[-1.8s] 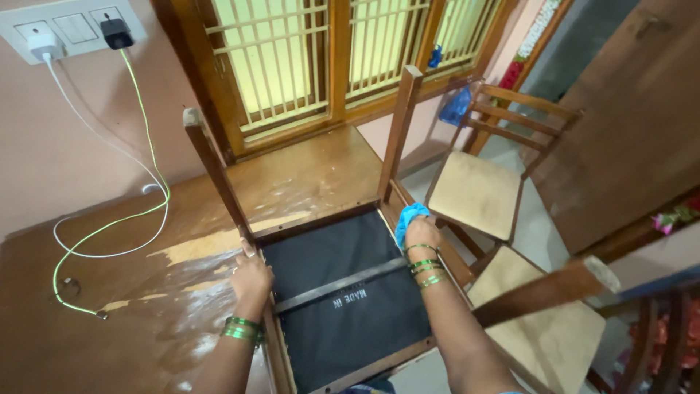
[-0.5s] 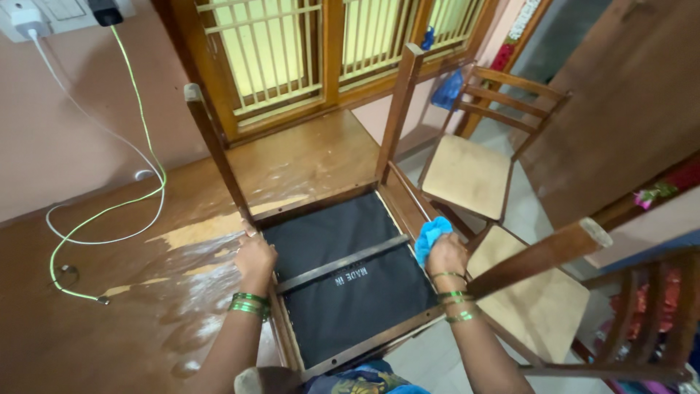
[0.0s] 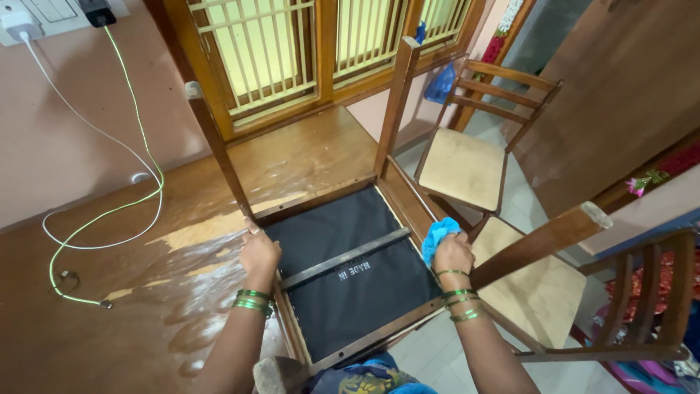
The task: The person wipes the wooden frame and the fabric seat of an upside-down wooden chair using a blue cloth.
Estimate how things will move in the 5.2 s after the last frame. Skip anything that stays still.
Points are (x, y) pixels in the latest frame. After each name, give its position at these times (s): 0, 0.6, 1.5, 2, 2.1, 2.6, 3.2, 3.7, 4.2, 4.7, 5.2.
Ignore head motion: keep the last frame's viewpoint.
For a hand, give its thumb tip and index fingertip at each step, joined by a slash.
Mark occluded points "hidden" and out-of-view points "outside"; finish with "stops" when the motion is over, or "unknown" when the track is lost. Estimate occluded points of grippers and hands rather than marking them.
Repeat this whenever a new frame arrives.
blue cloth: (439, 234) (407, 190) (376, 197) (365, 204) (357, 207) (295, 237) (396, 224) (326, 310) (361, 258) (346, 334) (354, 302)
right hand: (447, 241)/(452, 238) (415, 183)/(418, 191) (370, 210)/(375, 192) (346, 216)/(359, 200) (338, 222)/(348, 206) (284, 266)/(272, 254) (389, 238)/(390, 232) (345, 299)/(336, 285) (368, 280)/(365, 265) (370, 332)/(356, 336) (358, 317)/(353, 302)

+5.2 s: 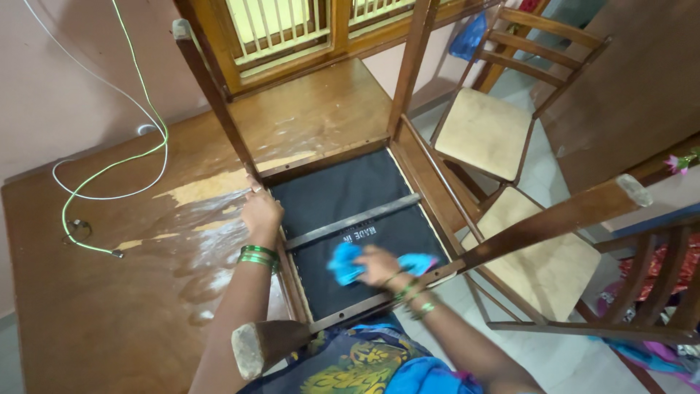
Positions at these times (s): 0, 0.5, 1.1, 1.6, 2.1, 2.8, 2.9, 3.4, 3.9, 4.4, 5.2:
blue cloth: (355, 263) (399, 221) (375, 202) (380, 173) (326, 177) (334, 213) (356, 200) (341, 182) (316, 222) (345, 199) (323, 183)
right hand: (358, 278)/(354, 263) (409, 219)/(410, 227) (388, 197)/(381, 178) (374, 181)/(384, 161) (300, 188)/(326, 168) (349, 227)/(338, 220) (366, 194)/(353, 196) (324, 187)/(319, 176) (324, 229)/(310, 232) (329, 223)/(325, 211) (323, 190)/(314, 180)

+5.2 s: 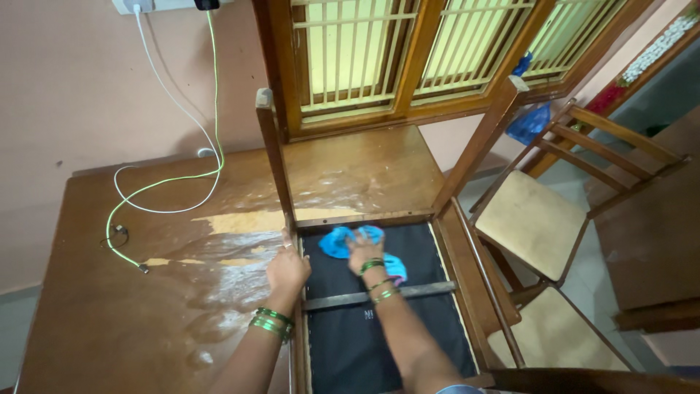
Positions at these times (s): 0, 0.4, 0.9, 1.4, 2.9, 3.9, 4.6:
blue cloth: (355, 243) (417, 238) (328, 296) (421, 282) (313, 319) (311, 302) (415, 296)
right hand: (353, 251)/(347, 237) (415, 250)/(422, 236) (325, 310)/(320, 297) (417, 300)/(420, 282) (314, 314)/(313, 291) (297, 267)/(307, 268) (425, 300)/(435, 293)

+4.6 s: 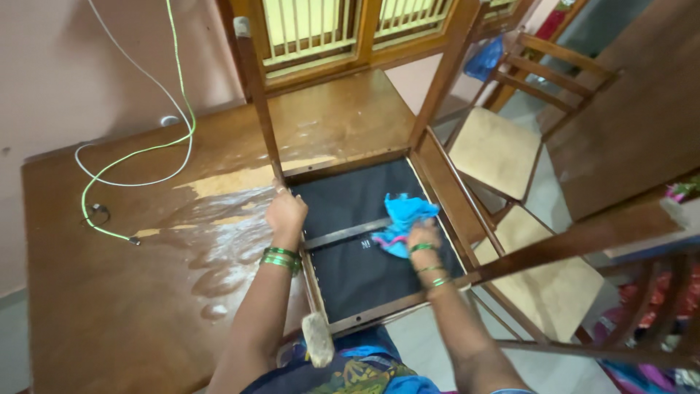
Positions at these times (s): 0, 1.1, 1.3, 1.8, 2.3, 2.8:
blue cloth: (405, 220) (332, 272) (373, 266) (421, 274) (475, 288) (518, 286)
left hand: (298, 197)/(269, 178) (302, 225)/(274, 197) (298, 228)/(275, 198) (301, 226)/(293, 227) (309, 264)/(305, 265) (281, 304)/(292, 299)
right hand: (414, 221)/(422, 215) (331, 298)/(329, 287) (385, 275)/(395, 270) (422, 300)/(432, 279) (496, 299)/(503, 281) (520, 286)/(521, 266)

